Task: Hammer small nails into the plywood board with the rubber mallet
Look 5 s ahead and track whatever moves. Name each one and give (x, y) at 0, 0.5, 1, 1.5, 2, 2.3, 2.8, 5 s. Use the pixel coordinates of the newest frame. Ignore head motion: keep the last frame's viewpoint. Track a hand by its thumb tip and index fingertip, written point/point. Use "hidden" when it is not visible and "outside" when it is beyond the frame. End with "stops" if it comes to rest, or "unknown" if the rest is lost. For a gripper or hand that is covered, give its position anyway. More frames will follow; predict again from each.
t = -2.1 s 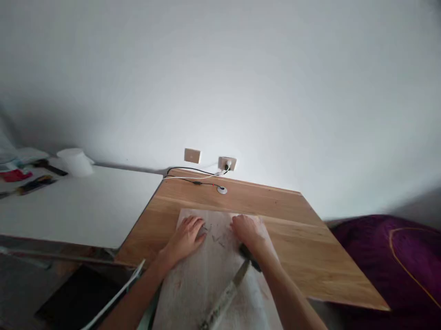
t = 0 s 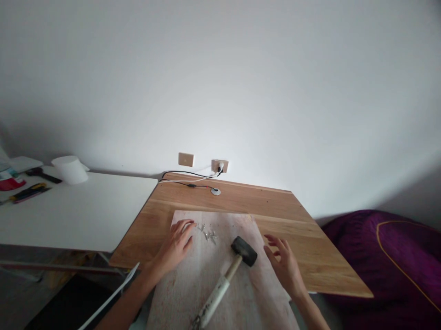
pale plywood board: (218, 270) (219, 268) (189, 258) (171, 253) (177, 255) stops
left hand: (190, 236)/(198, 226) (180, 272)/(181, 256) (158, 248)/(158, 239) (135, 241)/(137, 239) (167, 247)/(200, 237) (174, 246)/(207, 236) (186, 252)/(206, 252) (169, 228)/(169, 215)
right hand: (266, 245)/(263, 239) (270, 269)/(269, 261) (239, 268)/(237, 261) (233, 264)/(230, 270) (257, 248)/(231, 235) (253, 257)/(227, 240) (241, 267)/(227, 252) (226, 267)/(221, 264)

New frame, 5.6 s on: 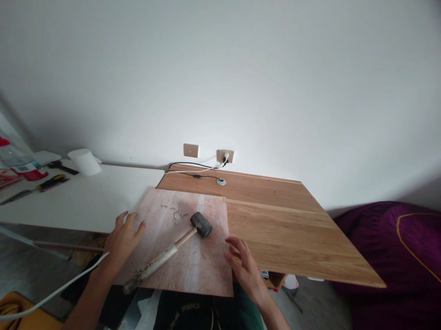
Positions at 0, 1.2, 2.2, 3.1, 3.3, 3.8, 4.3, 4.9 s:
black rubber mallet with white handle: (179, 243) (179, 243) (267, 267) (273, 263) (273, 263) (274, 264) (274, 263) (290, 267)
left hand: (141, 220)/(137, 216) (181, 241)/(181, 230) (218, 227)/(227, 227) (227, 226)/(236, 229) (227, 226)/(235, 229) (218, 229)/(231, 224) (218, 228)/(228, 224) (227, 228)/(233, 232)
right hand: (226, 252)/(224, 241) (302, 265)/(301, 262) (256, 265)/(257, 282) (262, 259)/(261, 273) (263, 259)/(260, 272) (262, 259)/(261, 273) (263, 260)/(260, 272) (275, 264)/(271, 273)

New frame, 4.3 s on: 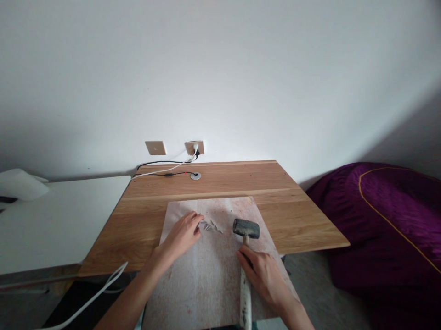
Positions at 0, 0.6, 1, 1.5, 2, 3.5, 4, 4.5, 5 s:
black rubber mallet with white handle: (245, 258) (259, 260) (266, 261) stops
small metal nail: hidden (210, 223) (221, 216) (240, 207) stops
left hand: (194, 229)/(205, 222) (203, 227)/(209, 230) (221, 217)/(224, 216) (240, 208)/(241, 208) (240, 209)/(242, 209) (236, 210)/(242, 211) stops
right hand: (239, 253)/(239, 264) (250, 255)/(248, 264) (259, 247)/(260, 245) (259, 246)/(256, 245) stops

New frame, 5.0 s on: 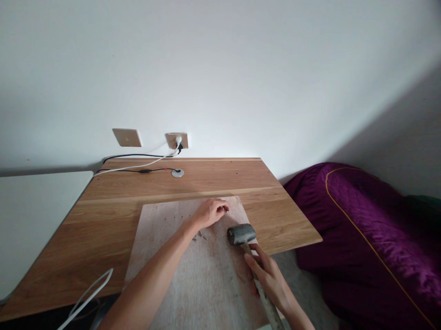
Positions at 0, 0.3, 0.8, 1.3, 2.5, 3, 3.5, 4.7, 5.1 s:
black rubber mallet with white handle: (252, 266) (252, 265) (253, 264) (255, 263) (253, 247) (252, 247) (253, 247) (252, 247) (253, 242)
left hand: (221, 210)/(229, 212) (223, 213)/(229, 213) (226, 213)/(229, 213) (225, 213)/(230, 212) (227, 214)/(227, 212) (227, 214)/(228, 212) (226, 213)/(229, 213) (225, 213)/(233, 203) (225, 213)/(233, 202)
right hand: (245, 254)/(241, 250) (245, 253)/(240, 249) (245, 253)/(241, 251) (243, 243)/(241, 251) (240, 221)/(240, 227) (240, 222)/(241, 231) (240, 222)/(241, 231) (240, 221)/(240, 230) (240, 217)/(238, 225)

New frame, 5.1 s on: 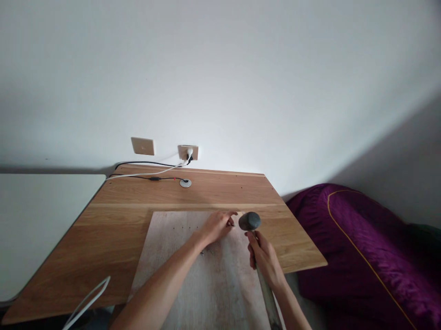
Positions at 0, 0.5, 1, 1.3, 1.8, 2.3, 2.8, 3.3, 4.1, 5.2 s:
black rubber mallet with white handle: (259, 259) (257, 264) (257, 263) (260, 265) (261, 268) (259, 266) (258, 265) (258, 261) (257, 253) (259, 264)
left hand: (230, 227)/(238, 217) (231, 227)/(240, 215) (232, 227)/(240, 217) (231, 227)/(241, 217) (234, 230)/(240, 219) (231, 226)/(234, 225) (233, 226)/(232, 224) (231, 224)/(231, 227) (233, 233)/(236, 217) (231, 225)/(236, 223)
right hand: (247, 232)/(244, 241) (246, 238)/(245, 248) (246, 237)/(244, 246) (248, 238)/(246, 248) (250, 242)/(247, 251) (248, 239)/(243, 244) (247, 237)/(241, 241) unknown

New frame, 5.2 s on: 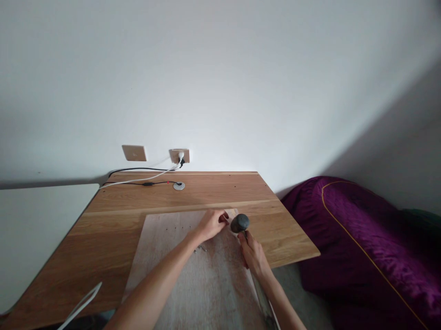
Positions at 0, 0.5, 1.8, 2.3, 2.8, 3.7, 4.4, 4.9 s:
small metal nail: (227, 221) (228, 223) (229, 221) (221, 209) (207, 222) (216, 222) stops
left hand: (225, 223)/(229, 221) (227, 228)/(229, 218) (227, 222)/(229, 212) (222, 205)/(223, 207) (195, 230)/(207, 230) (215, 223)/(219, 223) (216, 224)/(217, 225) (215, 223)/(215, 220)

